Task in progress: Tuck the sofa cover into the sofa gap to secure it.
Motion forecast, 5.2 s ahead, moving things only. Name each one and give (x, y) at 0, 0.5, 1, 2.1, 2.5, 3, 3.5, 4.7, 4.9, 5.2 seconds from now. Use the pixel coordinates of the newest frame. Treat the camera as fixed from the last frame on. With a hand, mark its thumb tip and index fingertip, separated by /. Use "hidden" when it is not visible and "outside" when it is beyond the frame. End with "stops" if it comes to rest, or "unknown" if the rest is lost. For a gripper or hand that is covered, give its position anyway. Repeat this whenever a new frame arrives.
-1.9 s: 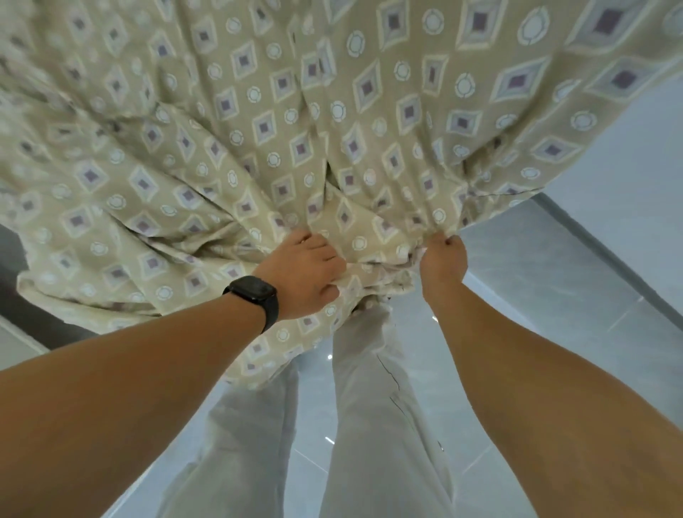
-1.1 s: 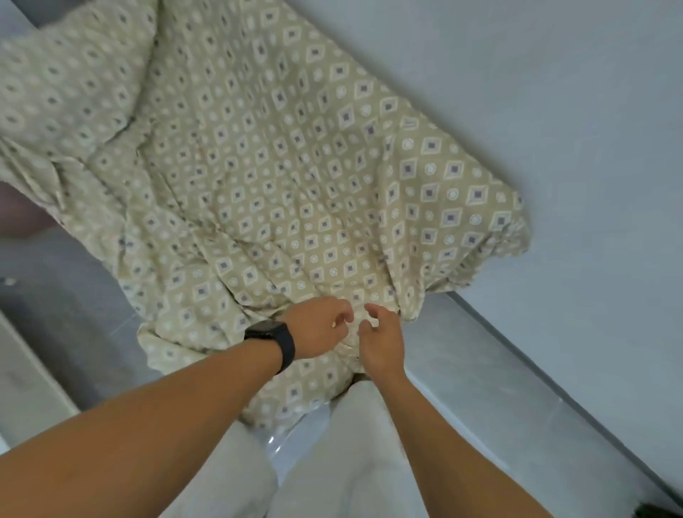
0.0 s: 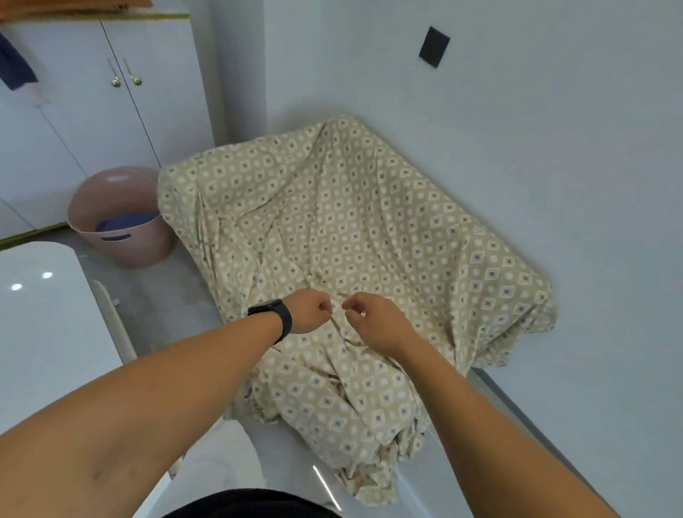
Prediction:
beige diamond-patterned sofa cover: (347, 267) (347, 267) (347, 267) (347, 267) (302, 240) (294, 237) (315, 224) (310, 229) (296, 221) (301, 230)
left hand: (327, 311)/(328, 318) (205, 251)/(205, 262) (216, 233)/(211, 240) (215, 209)/(218, 208) (213, 230)/(217, 221) (222, 218)/(219, 218) (231, 220)/(232, 222) (274, 214)/(274, 200) (278, 205)/(274, 192) (282, 204)/(275, 191)
right hand: (350, 308)/(344, 304) (214, 251)/(213, 250) (234, 223)/(232, 222) (220, 209)/(221, 211) (236, 226)/(236, 218) (235, 212)/(240, 209) (238, 199)/(244, 202) (288, 200)/(286, 194) (288, 192)/(286, 187) (282, 189)/(285, 194)

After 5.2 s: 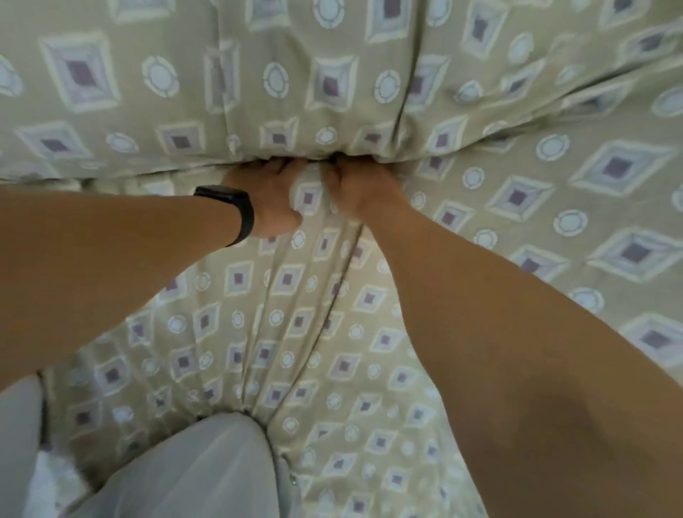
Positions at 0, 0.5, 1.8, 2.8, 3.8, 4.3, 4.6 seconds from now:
beige diamond-patterned sofa cover: (341, 224) (342, 204) (393, 254) (412, 309) (398, 363) (392, 368) (379, 350)
left hand: (299, 215)/(305, 153) (297, 233)/(325, 154) (384, 235)/(414, 214) (403, 312)/(422, 300) (354, 371)/(406, 323) (353, 365)/(409, 324) (362, 372)/(411, 327)
right hand: (327, 162)/(336, 166) (366, 176)/(378, 168) (412, 242)/(418, 227) (433, 359)/(419, 358) (388, 386)/(413, 362) stops

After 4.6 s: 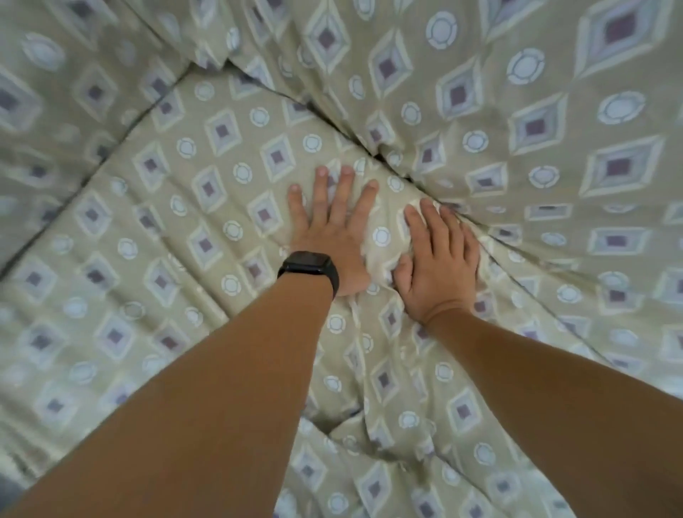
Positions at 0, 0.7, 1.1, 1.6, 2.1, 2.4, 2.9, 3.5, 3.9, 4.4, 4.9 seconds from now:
beige diamond-patterned sofa cover: (374, 235) (430, 211) (426, 214) (445, 221) (452, 248) (451, 254) (456, 255) (379, 226) stops
left hand: (371, 265)/(366, 180) (473, 299)/(527, 256) (492, 293)/(504, 245) (604, 391)/(619, 333) (658, 452)/outside outside outside outside outside outside outside
right hand: (407, 255)/(416, 210) (561, 345)/(569, 301) (564, 299)/(547, 293) (668, 394)/(648, 367) outside outside outside outside/(581, 484) outside unknown

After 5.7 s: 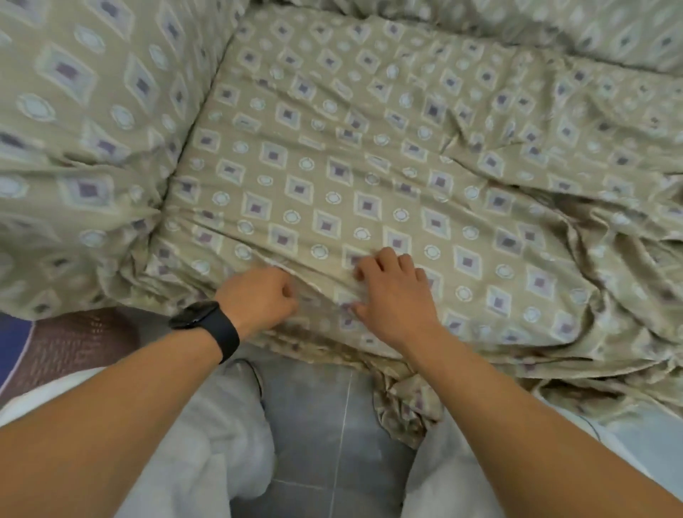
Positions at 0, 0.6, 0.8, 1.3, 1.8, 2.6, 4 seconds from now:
beige diamond-patterned sofa cover: (363, 171) (376, 123) (379, 115) (378, 121) (362, 128) (386, 128) (553, 151)
left hand: (294, 298)/(291, 298) (271, 314)/(280, 264) (263, 292)/(269, 252) (208, 269)/(212, 269) (230, 273)/(229, 251) (277, 278)/(284, 278) (547, 324)/(564, 318)
right hand: (348, 301)/(361, 271) (378, 299)/(386, 280) (352, 311)/(364, 283) (314, 315)/(315, 316) (357, 292)/(360, 265) (347, 291)/(348, 277) (675, 338)/(659, 359)

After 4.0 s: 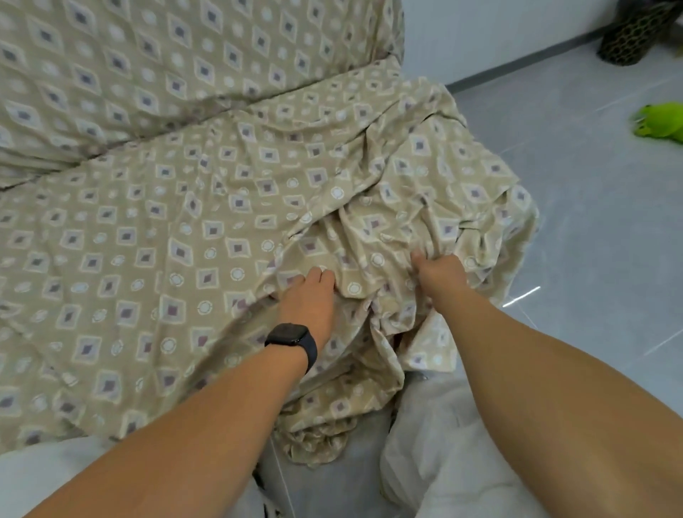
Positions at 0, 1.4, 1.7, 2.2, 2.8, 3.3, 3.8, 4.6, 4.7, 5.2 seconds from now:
beige diamond-patterned sofa cover: (219, 187) (247, 164) (237, 170) (281, 165) (301, 161) (309, 156) (247, 165) (175, 184) (162, 191) (79, 246)
left hand: (322, 300)/(328, 289) (355, 302)/(350, 304) (337, 292)/(342, 289) (372, 294)/(373, 225) (375, 303)/(370, 219) (375, 303)/(370, 221) (319, 316)/(319, 296) (275, 332)/(285, 326) (245, 337)/(261, 324) outside/(1, 455)
right hand: (413, 248)/(429, 265) (488, 224)/(476, 237) (455, 285)/(460, 296) (487, 228)/(494, 238) (500, 236)/(519, 238) (523, 239)/(512, 247) (399, 259)/(402, 242) (358, 289)/(364, 281) (320, 288)/(322, 275) (134, 385)/(134, 363)

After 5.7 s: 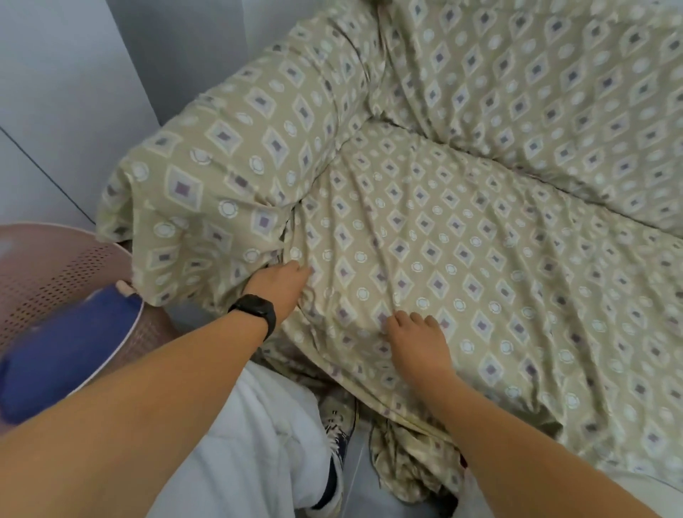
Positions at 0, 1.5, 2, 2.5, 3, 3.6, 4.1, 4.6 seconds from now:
beige diamond-patterned sofa cover: (427, 214) (321, 71) (346, 19) (402, 40) (385, 90) (384, 57) (387, 76) (383, 102)
left hand: (286, 280)/(304, 266) (148, 170)/(153, 193) (197, 99)/(189, 101) (261, 82)/(222, 86) (352, 47)/(314, 17) (340, 40)/(301, 20) stops
right hand: (399, 339)/(389, 325) (217, 86)/(229, 88) (233, 50)/(236, 58) (264, 68)/(251, 67) (334, 9)/(330, 9) outside (348, 35)/(336, 18) (362, 121)/(356, 119)

